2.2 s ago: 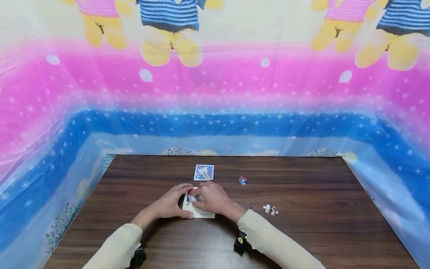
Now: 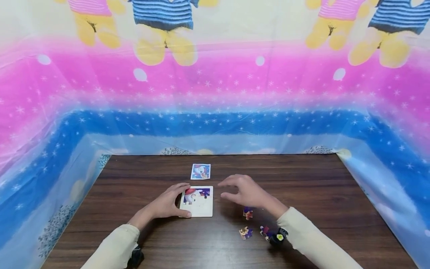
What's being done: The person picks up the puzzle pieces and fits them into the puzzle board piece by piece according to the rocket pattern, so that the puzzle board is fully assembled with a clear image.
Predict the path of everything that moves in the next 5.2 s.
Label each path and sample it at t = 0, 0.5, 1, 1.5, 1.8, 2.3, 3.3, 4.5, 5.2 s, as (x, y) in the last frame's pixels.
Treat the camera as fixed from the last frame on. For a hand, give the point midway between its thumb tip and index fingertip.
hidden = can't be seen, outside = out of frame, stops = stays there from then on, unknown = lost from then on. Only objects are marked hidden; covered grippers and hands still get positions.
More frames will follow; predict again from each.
white puzzle piece with black spot: (267, 208) (267, 208) (267, 208) (267, 207) (265, 205) (263, 204) (241, 196) (200, 199) (197, 199)
right hand: (215, 188) (240, 186) (256, 193) (262, 200) (259, 202) (259, 200) (238, 195) (199, 195) (195, 196)

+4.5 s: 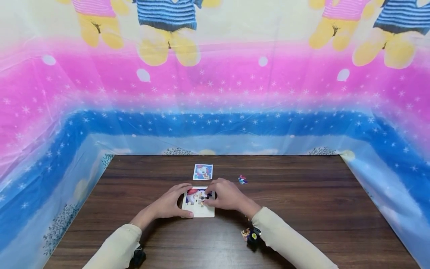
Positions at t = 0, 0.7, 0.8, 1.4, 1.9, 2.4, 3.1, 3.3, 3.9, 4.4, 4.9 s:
red and purple puzzle piece with white tabs: (269, 233) (269, 233) (269, 233) (269, 233) (269, 233) (269, 233) (269, 233) (268, 233) (268, 231) (269, 229) (265, 225)
right hand: (201, 195) (197, 196) (197, 196) (196, 197) (212, 187) (235, 196) (257, 212) (260, 218) (261, 227) (265, 226) (262, 222)

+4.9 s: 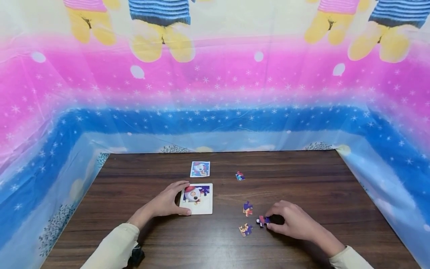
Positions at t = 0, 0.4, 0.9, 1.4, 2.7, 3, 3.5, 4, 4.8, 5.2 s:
red and purple puzzle piece with white tabs: (263, 221) (245, 209) (224, 200) (209, 196) (205, 197) stops
right hand: (259, 218) (242, 206) (222, 198) (207, 194) (202, 195) (202, 195) (202, 195) (212, 186) (234, 174) (236, 174)

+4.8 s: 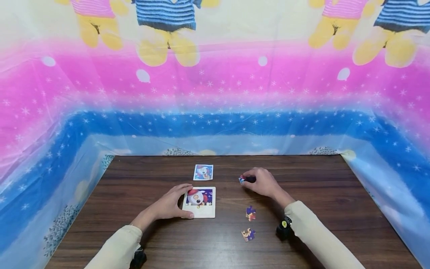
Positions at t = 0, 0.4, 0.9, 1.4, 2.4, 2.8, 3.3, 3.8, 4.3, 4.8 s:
blue and red puzzle piece: (242, 179) (243, 180) (243, 179) (242, 179) (207, 196) (196, 200) (192, 205) (192, 205) (190, 207) (189, 208)
right hand: (237, 177) (239, 177) (239, 178) (238, 179) (206, 193) (196, 198) (192, 201) (192, 200) (190, 202) (187, 204)

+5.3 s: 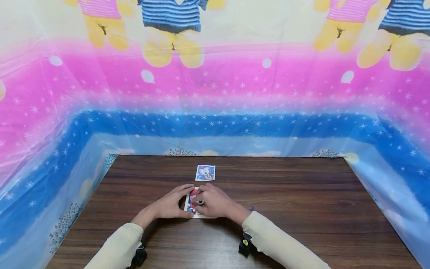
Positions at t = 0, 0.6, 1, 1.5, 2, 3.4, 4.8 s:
purple and orange-red puzzle piece: (252, 216) (252, 216) (252, 216) (252, 216) (252, 214) (253, 213) (210, 206)
right hand: (191, 202) (198, 197) (225, 193) (247, 202) (249, 210) (249, 209) (208, 204)

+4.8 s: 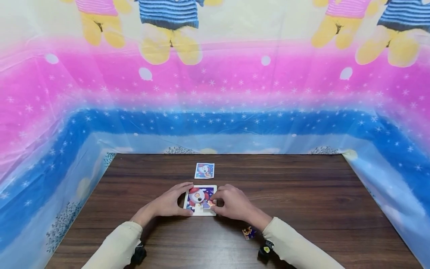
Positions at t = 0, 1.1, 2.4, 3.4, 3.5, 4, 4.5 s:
purple and orange-red puzzle piece: (210, 204) (199, 208) stops
right hand: (207, 201) (199, 204) (230, 205) (245, 227) stops

